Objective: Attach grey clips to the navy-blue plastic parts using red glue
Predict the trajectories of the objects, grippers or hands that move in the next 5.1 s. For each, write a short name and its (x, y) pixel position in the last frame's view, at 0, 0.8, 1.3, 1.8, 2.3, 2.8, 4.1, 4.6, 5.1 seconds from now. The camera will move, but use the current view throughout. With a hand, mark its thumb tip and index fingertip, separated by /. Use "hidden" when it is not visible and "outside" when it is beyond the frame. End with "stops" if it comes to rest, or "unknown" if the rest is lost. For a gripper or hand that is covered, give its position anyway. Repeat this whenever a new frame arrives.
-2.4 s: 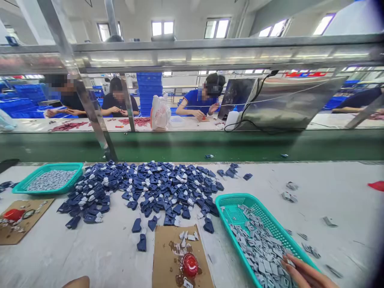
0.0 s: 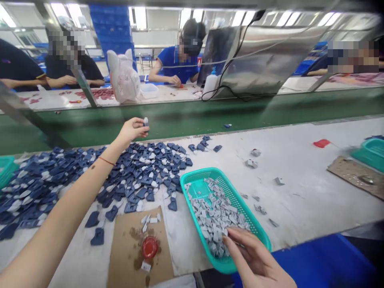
navy-blue plastic part with pale tip: (146, 124) (102, 258) (104, 264) (108, 265) (109, 268) (97, 279) outside (113, 193) (117, 148)
small grey clip: (225, 232) (143, 248) (140, 247) (140, 249) (132, 252) (111, 278) hidden hidden hidden
left hand: (148, 128)/(147, 124) (100, 260)/(107, 245) (105, 267)/(110, 256) (109, 268)/(113, 257) (115, 270)/(118, 257) (113, 281)/(114, 266) outside/(123, 287) unknown
right hand: (228, 238)/(228, 235) (148, 246)/(142, 252) (147, 245)/(140, 254) (146, 245)/(140, 256) (130, 253)/(134, 253) (106, 285)/(117, 273) (113, 275)/(115, 260) outside/(66, 270) unknown

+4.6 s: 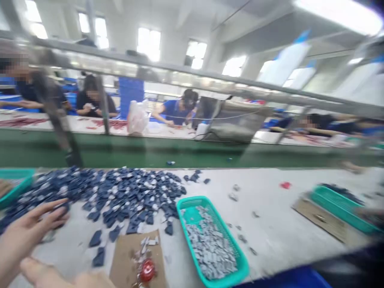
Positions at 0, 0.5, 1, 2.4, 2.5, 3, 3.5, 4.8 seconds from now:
navy-blue plastic part with pale tip: (131, 208) (133, 171) (134, 151) (94, 160) (94, 160) (94, 160) (94, 160) hidden
navy-blue plastic part with pale tip: (170, 163) (170, 163) (170, 163) (142, 285) outside outside outside (129, 282)
small grey clip: hidden hidden hidden (165, 279) (153, 286) outside (148, 262) (127, 276)
right hand: (111, 274)/(101, 258) outside (219, 229)/(209, 224) (166, 274)/(163, 273) (157, 287)/(154, 285) outside (153, 262)/(150, 267) (131, 274)/(127, 277)

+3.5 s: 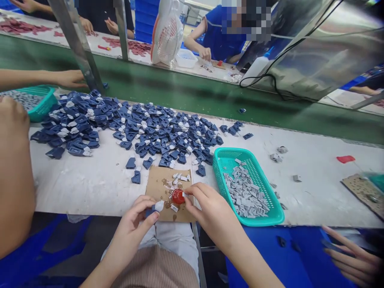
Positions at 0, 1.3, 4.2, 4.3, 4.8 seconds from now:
navy-blue plastic part with pale tip: (155, 209) (165, 204) (133, 99) stops
navy-blue plastic part with pale tip: (242, 110) (242, 110) (186, 105) (184, 106) (166, 107)
small grey clip: (184, 194) (171, 203) hidden hidden hidden
left hand: (158, 210)/(158, 210) (165, 206)/(166, 199) (203, 104)/(201, 102) (203, 101)/(201, 100) (194, 98)/(200, 94)
right hand: (189, 196)/(186, 198) (175, 203)/(171, 204) (261, 186)/(247, 178) (256, 172)/(245, 169) (234, 175)/(228, 177)

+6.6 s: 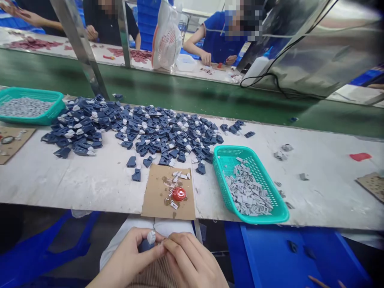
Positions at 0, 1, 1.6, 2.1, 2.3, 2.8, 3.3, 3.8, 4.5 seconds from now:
navy-blue plastic part with pale tip: (148, 242) (151, 211) (154, 203) (153, 199) (160, 197) (164, 196) (163, 198) (164, 196) (184, 206)
small grey clip: (163, 242) (181, 191) (180, 192) (180, 193) (181, 190) (171, 195) (170, 200) hidden hidden
left hand: (166, 243)/(164, 243) (153, 205)/(154, 201) (151, 199)/(153, 185) (157, 197)/(155, 193) (160, 197)/(160, 190) (167, 198)/(164, 191) (166, 200)/(163, 194) (169, 201)/(166, 194) (187, 214)/(191, 204)
right hand: (172, 252)/(161, 245) (185, 191)/(185, 197) (186, 190)/(185, 198) (185, 191)/(184, 200) (184, 189)/(182, 195) (172, 196)/(173, 199) (172, 197)/(172, 199) (169, 186)/(158, 188) (195, 192)/(177, 190)

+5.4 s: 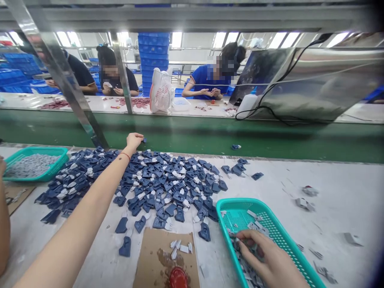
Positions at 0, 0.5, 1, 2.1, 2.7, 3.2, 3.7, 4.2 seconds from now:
navy-blue plastic part with pale tip: (236, 146) (236, 146) (236, 146) (174, 206) (133, 282) (137, 287) (141, 286) outside
small grey clip: hidden (244, 242) hidden (233, 268) (174, 283) (171, 283) (170, 283) outside
left hand: (145, 135)/(144, 135) (161, 139)/(158, 138) (222, 152)/(223, 146) (178, 203)/(180, 196) (136, 283)/(141, 272) outside/(143, 281) outside/(146, 280) outside/(149, 285)
right hand: (237, 240)/(235, 239) (247, 241)/(238, 235) unknown

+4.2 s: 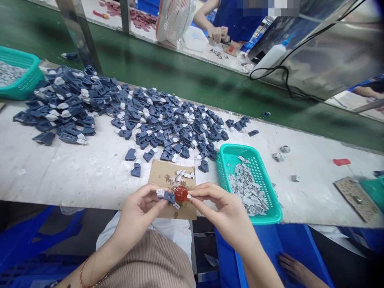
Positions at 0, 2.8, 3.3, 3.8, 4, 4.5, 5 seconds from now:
navy-blue plastic part with pale tip: (166, 196) hidden hidden (172, 56) (170, 62) stops
navy-blue plastic part with pale tip: (266, 114) (266, 114) (266, 114) (266, 114) (266, 114) (266, 114) (301, 63)

